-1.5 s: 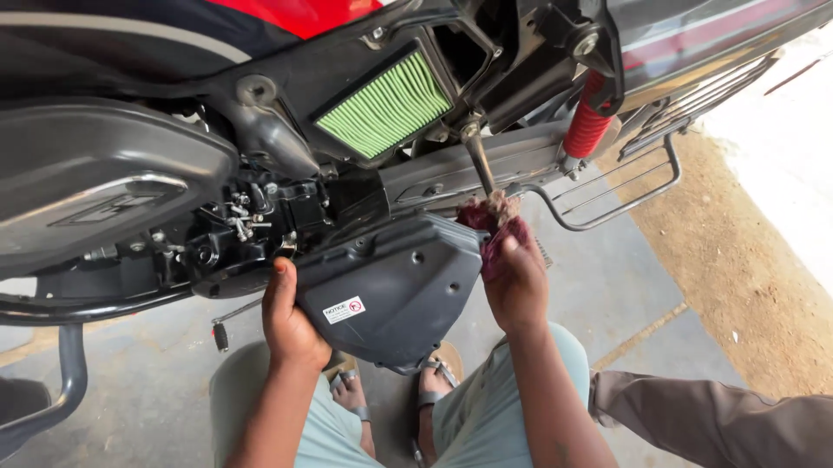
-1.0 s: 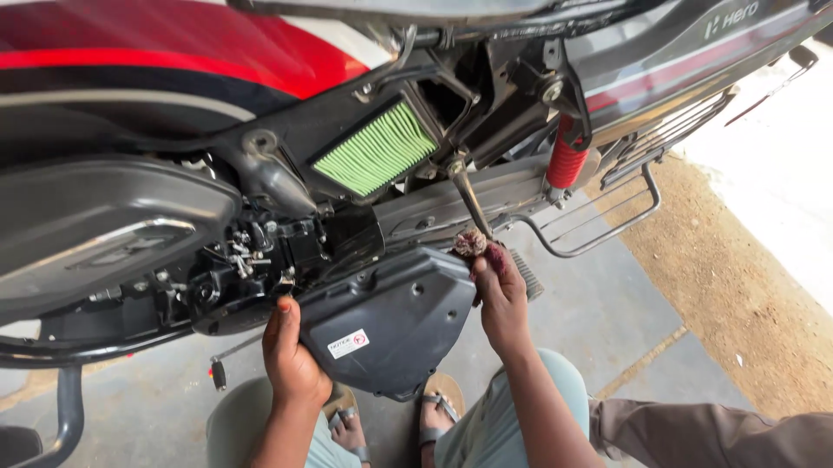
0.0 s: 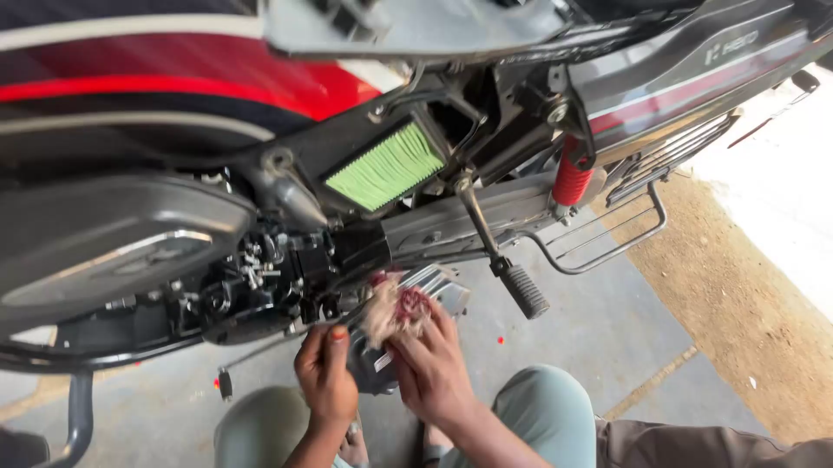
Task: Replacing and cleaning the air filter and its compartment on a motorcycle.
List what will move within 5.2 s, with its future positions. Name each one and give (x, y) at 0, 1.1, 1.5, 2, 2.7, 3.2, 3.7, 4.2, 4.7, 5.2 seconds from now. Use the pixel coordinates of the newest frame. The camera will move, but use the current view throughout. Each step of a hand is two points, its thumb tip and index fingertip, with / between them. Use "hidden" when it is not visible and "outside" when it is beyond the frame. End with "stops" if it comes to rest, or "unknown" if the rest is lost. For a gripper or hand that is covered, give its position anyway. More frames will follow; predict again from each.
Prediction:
black plastic air filter cover: (397, 325) (387, 322) (400, 334) (374, 374) (363, 403) (349, 418) (356, 411) (331, 384) (442, 324) (438, 302)
maroon and beige cleaning rag: (394, 309) (433, 188) (483, 356) (473, 382) (456, 430) (456, 376) (451, 377) (449, 418) (475, 414) (468, 372)
left hand: (340, 330)/(341, 355) (318, 326)/(318, 357) (299, 320)/(316, 329) (303, 320)/(339, 275) (354, 332)/(395, 302) (326, 370)/(358, 344) (319, 378)/(352, 352) (308, 383)/(353, 348) (340, 385)/(374, 346) (389, 335)/(392, 320)
right hand: (412, 342)/(405, 312) (429, 188)/(437, 169) (491, 305)/(479, 290) unknown

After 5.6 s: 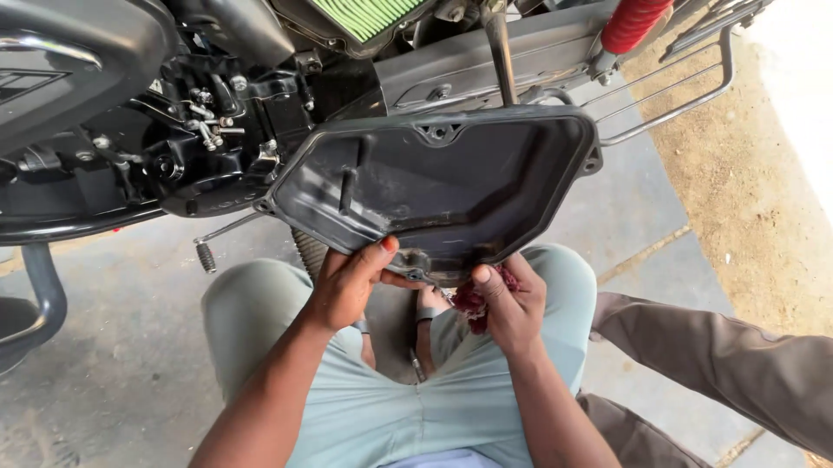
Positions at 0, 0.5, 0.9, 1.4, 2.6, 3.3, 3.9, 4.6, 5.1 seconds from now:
black plastic air filter cover: (432, 192) (419, 188) (429, 195) (405, 188) (344, 198) (381, 196) (446, 196) (467, 215) (437, 212)
maroon and beige cleaning rag: (479, 296) (451, 283) (423, 271) (469, 232) (441, 178) (397, 208) (383, 243) (385, 228) (418, 274)
left hand: (393, 241)/(409, 216) (388, 240)/(402, 221) (399, 248)/(412, 244) (383, 243)/(388, 228) (355, 246)/(355, 216) (375, 249)/(381, 230) (399, 258)/(390, 216) (388, 259)/(378, 210) (386, 231)/(350, 185)
right hand: (488, 268)/(480, 251) (431, 275)/(434, 227) (410, 279)/(412, 243) (467, 238)/(499, 208) (429, 234)/(421, 186) (412, 231)/(410, 203) (400, 266)/(401, 213) (389, 253)/(382, 190) (441, 280)/(426, 261)

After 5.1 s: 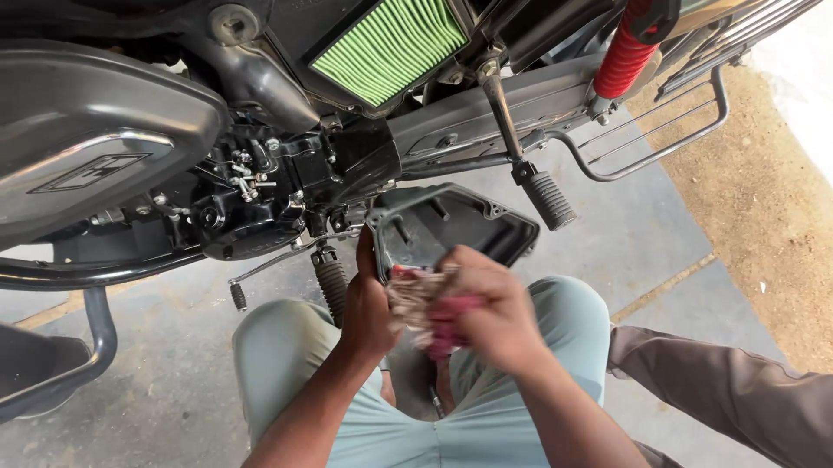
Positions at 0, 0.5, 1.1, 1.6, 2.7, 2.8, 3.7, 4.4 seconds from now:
black plastic air filter cover: (449, 247) (434, 246) (430, 256) (434, 258) (425, 257) (425, 255) (420, 239) (409, 241)
maroon and beige cleaning rag: (432, 308) (587, 332) (599, 330) (595, 335) (553, 297) (555, 293) (591, 289) (578, 283)
left hand: (401, 266)/(367, 223) (385, 269)/(384, 252) (383, 271)/(381, 253) (386, 271)/(382, 247) (380, 275)/(374, 250) (380, 275)/(376, 249) (373, 269)/(345, 227) (369, 273)/(345, 232)
right hand: (454, 313)/(439, 295) (612, 336)/(599, 339) (642, 336)/(605, 309) (636, 344)/(602, 320) (567, 307)/(563, 272) (567, 305)/(564, 269) (602, 296)/(602, 271) (590, 291)/(589, 268)

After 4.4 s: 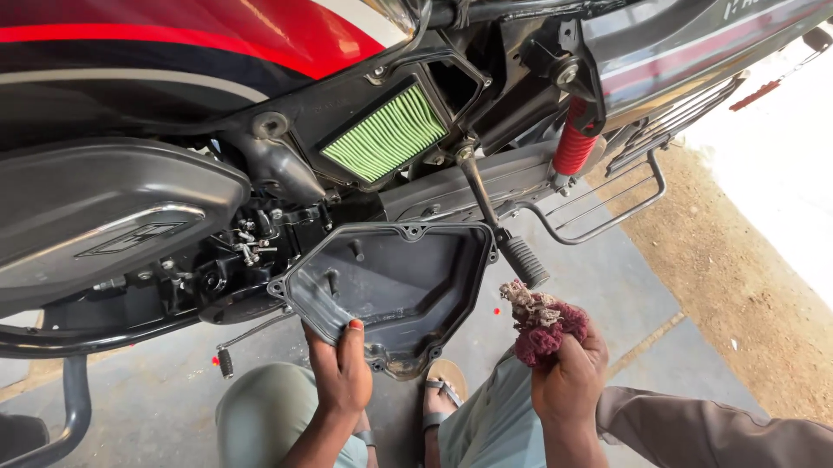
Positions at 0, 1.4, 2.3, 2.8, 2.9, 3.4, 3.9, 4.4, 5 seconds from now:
black plastic air filter cover: (391, 295) (397, 296) (393, 294) (390, 282) (386, 280) (391, 277) (391, 281) (403, 310) (412, 293)
maroon and beige cleaning rag: (544, 322) (546, 326) (533, 329) (525, 317) (521, 315) (518, 310) (519, 316) (500, 319) (504, 306)
left hand: (355, 327)/(331, 290) (361, 322)/(340, 288) (360, 326)/(336, 291) (358, 318)/(337, 289) (355, 320)/(330, 288) (354, 316)/(335, 287) (350, 320)/(324, 285) (363, 334)/(352, 310) (375, 329)/(355, 298)
right hand: (555, 329)/(551, 307) (558, 332)/(553, 307) (545, 336)/(539, 309) (536, 324)/(531, 302) (535, 324)/(530, 301) (529, 320)/(522, 297) (530, 324)/(524, 299) (491, 306)/(499, 288) (498, 293)/(505, 279)

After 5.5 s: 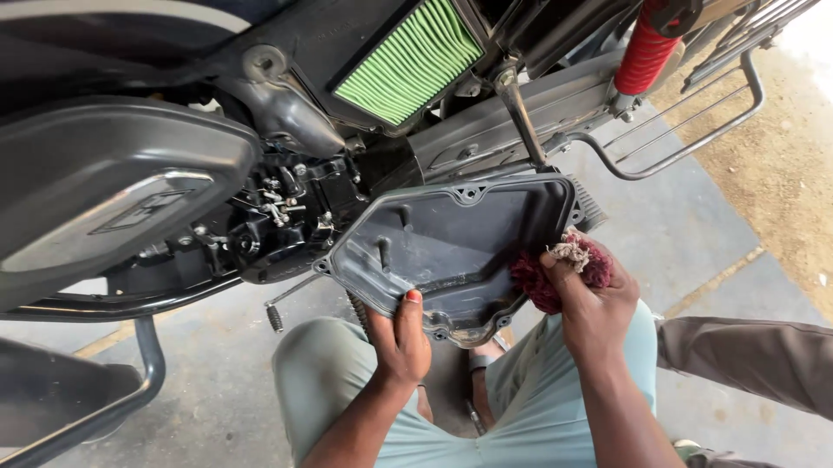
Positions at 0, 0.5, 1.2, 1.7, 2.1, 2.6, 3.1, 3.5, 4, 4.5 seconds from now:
black plastic air filter cover: (453, 256) (462, 247) (461, 231) (463, 231) (458, 232) (456, 220) (457, 221) (455, 217) (458, 220) (461, 222)
maroon and beige cleaning rag: (560, 269) (564, 268) (568, 256) (569, 253) (570, 248) (561, 248) stops
left hand: (411, 295)/(389, 263) (417, 296)/(395, 267) (459, 329)/(425, 260) (451, 324)/(416, 254) (457, 321)/(425, 251) (448, 311)/(417, 244) (448, 311)/(417, 245) (449, 311)/(422, 251) stops
right hand: (555, 258)/(560, 242) (554, 258)/(560, 248) (564, 244)/(568, 236) (561, 240)/(568, 233) (563, 235)/(569, 227) (554, 235)/(562, 227) stops

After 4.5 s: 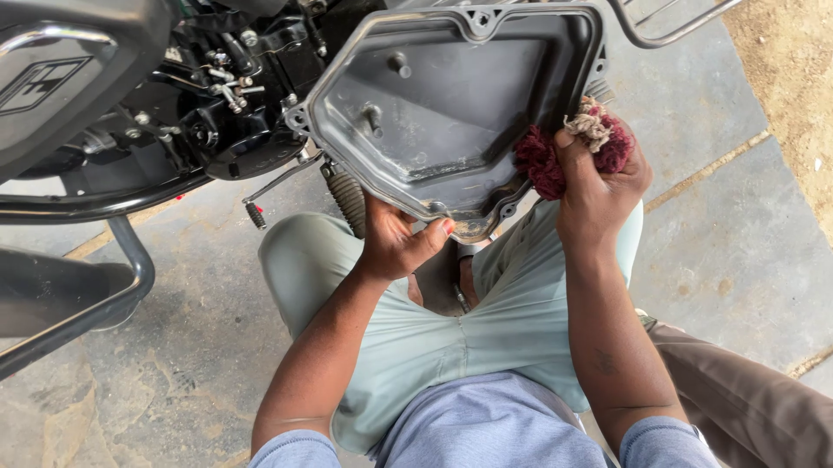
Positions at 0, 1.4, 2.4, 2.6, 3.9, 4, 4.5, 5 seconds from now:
black plastic air filter cover: (453, 114) (423, 153) (422, 112) (421, 100) outside outside outside outside
maroon and beige cleaning rag: (575, 146) (595, 158) (409, 153) (508, 130) outside outside outside outside
left hand: (442, 225)/(407, 162) (314, 166)/(357, 134) unknown
right hand: (567, 132)/(578, 116) (574, 168)/(569, 146) (426, 191)/(421, 167) (521, 126)/(518, 109) outside outside outside outside

